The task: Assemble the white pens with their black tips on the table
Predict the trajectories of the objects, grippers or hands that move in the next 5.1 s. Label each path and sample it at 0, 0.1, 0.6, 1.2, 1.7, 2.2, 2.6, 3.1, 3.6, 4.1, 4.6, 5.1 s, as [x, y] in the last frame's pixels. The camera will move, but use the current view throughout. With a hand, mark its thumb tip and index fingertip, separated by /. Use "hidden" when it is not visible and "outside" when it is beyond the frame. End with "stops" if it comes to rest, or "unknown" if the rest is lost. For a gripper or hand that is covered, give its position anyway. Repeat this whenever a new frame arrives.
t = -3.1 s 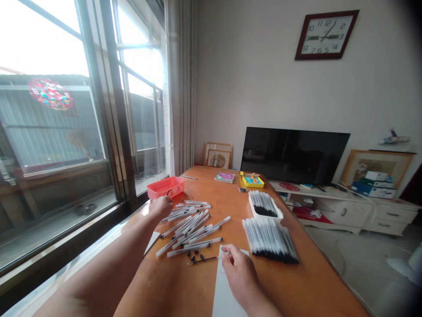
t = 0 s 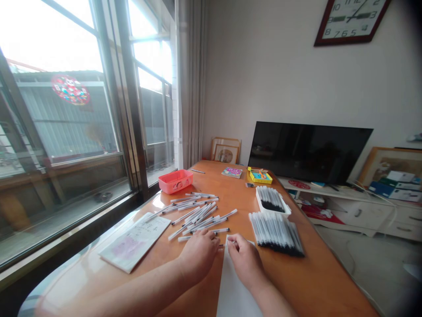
loose pile of white pens: [199, 217] [199, 217] [200, 216] [201, 217] [198, 218] [198, 217] [199, 212] [200, 210] [190, 206] stops
left hand: [217, 248]/[217, 252] [213, 243]/[214, 246] [191, 219]/[193, 219] [187, 208]/[187, 211] [175, 227]/[175, 226] [179, 218]/[180, 217] [203, 226]/[201, 222] [199, 223]/[199, 223] [227, 248]/[227, 243] [216, 231]/[217, 232] [215, 220]/[214, 222] [272, 243]/[271, 225]
right hand: [231, 243]/[228, 243] [231, 242]/[228, 242] [231, 243]/[228, 243] [231, 242]/[228, 242] [231, 242]/[228, 243] [231, 242]/[228, 243] [231, 241]/[229, 242] [231, 242]/[228, 241] [235, 241]/[231, 237] [256, 230]/[250, 226] [308, 226]/[302, 219] [315, 227]/[310, 221]

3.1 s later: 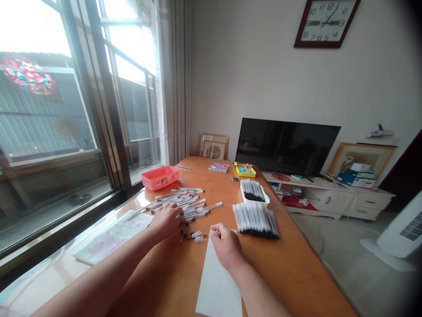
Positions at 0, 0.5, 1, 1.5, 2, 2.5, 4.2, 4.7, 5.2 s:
bunch of white pens with black ends: [255, 220] [255, 220] [255, 220] [255, 220] [255, 220] [254, 219] [244, 216] [210, 215] [218, 216]
loose pile of white pens: [185, 205] [175, 202] stops
left hand: [183, 217]/[183, 218] [209, 238]/[210, 233] [200, 223]/[201, 225] [199, 214]/[199, 215] [251, 230]/[250, 214] [234, 236]/[242, 232] [196, 218]/[199, 215] [195, 211]/[192, 205] [205, 232]/[210, 222]
right hand: [214, 232]/[212, 232] [217, 231]/[213, 227] [236, 219]/[231, 216] [279, 211]/[275, 206] [286, 212]/[283, 207] [283, 212]/[280, 207] [244, 225]/[244, 218] [206, 240]/[204, 221] [260, 217]/[262, 213]

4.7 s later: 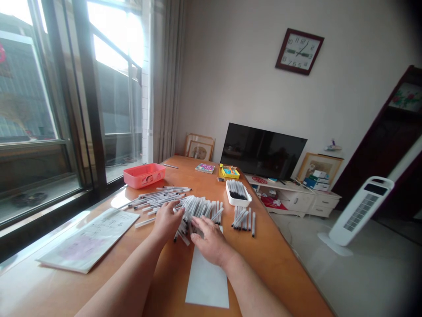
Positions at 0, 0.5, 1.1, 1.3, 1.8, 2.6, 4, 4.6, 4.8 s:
bunch of white pens with black ends: [200, 211] [208, 213] [205, 215] [201, 216] [204, 215] [199, 212] [203, 207] stops
white pen: hidden hidden hidden hidden hidden hidden [209, 223] [202, 211] [202, 214]
left hand: [184, 208]/[181, 203] [194, 229]/[198, 219] [177, 215]/[180, 213] [171, 212]/[174, 208] [184, 212]/[180, 205] [184, 214]/[190, 211] [196, 222]/[197, 223] [198, 206]/[196, 203] [200, 207]/[204, 205]
right hand: [195, 235]/[194, 217] [244, 213]/[246, 209] [207, 234]/[204, 225] [213, 236]/[208, 229] [240, 219]/[238, 218] [202, 236]/[198, 229] [227, 219]/[222, 214] [210, 218]/[209, 227] [206, 219]/[207, 231]

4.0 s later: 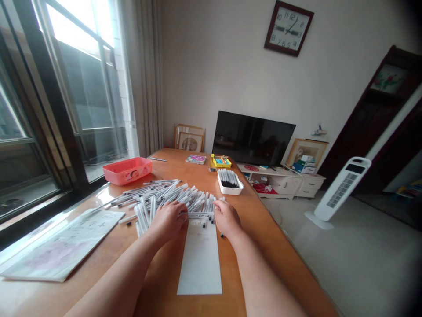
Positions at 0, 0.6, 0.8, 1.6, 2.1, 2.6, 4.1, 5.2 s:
white pen: [200, 214] [190, 204] [190, 206] [184, 210] [177, 204] hidden hidden hidden
left hand: [185, 215]/[186, 216] [185, 198]/[184, 196] [187, 199]/[193, 197] [179, 195]/[178, 199] [175, 194]/[176, 196] [195, 205]/[192, 210] [196, 204]/[193, 208] [187, 198]/[187, 204]
right hand: [218, 209]/[212, 204] [199, 210]/[199, 218] [194, 211]/[196, 223] [189, 219]/[187, 220] [195, 220]/[193, 219] [207, 204]/[203, 207] [214, 198]/[215, 206] [198, 206]/[197, 216]

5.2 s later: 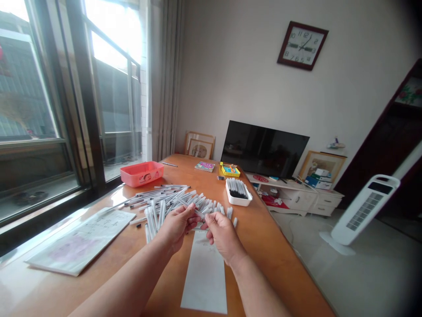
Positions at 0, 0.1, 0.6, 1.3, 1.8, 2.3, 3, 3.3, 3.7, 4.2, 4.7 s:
white pen barrel: [200, 216] [200, 217] [198, 215] [192, 209] [190, 212] [192, 210] [192, 214] [191, 214] [187, 212] [175, 197] [179, 193]
left hand: [196, 205]/[195, 210] [197, 205]/[195, 211] [199, 207]/[197, 208] [199, 206]/[196, 209] [202, 209]/[194, 215] [203, 209]/[195, 215] [198, 207]/[192, 212] [196, 205]/[188, 211] [192, 204]/[185, 210] [185, 200]/[181, 205] [188, 202]/[184, 203]
right hand: [207, 215]/[205, 224] [208, 214]/[205, 226] [204, 217]/[204, 227] [201, 221]/[205, 227] [200, 223]/[205, 229] [202, 225]/[204, 229] [202, 227]/[205, 231] [203, 231]/[205, 233] [205, 231]/[206, 235] [210, 229]/[207, 225] [210, 230]/[207, 229]

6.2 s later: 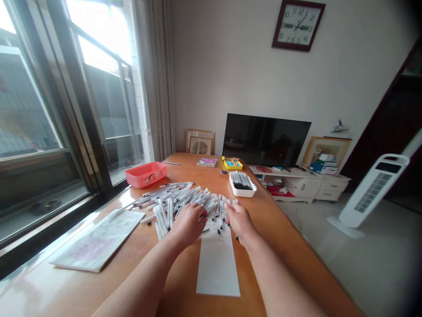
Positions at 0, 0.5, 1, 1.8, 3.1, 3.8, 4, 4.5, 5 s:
thin black ink refill: [217, 214] [213, 214] [215, 215] [215, 213] [201, 233] stops
white pen with black tip: hidden hidden hidden hidden [195, 221] [202, 212] stops
left hand: [205, 219]/[207, 220] [213, 219]/[212, 224] [218, 215]/[214, 225] [215, 216]/[212, 225] [195, 205]/[197, 204] [200, 203]/[198, 202] [200, 202]/[196, 207] stops
right hand: [227, 202]/[229, 217] [215, 206]/[217, 216] [219, 204]/[221, 219] [217, 204]/[216, 214] [217, 214]/[216, 214] [208, 214]/[210, 223] [208, 215]/[210, 221] [206, 215]/[210, 222] [209, 212]/[210, 218]

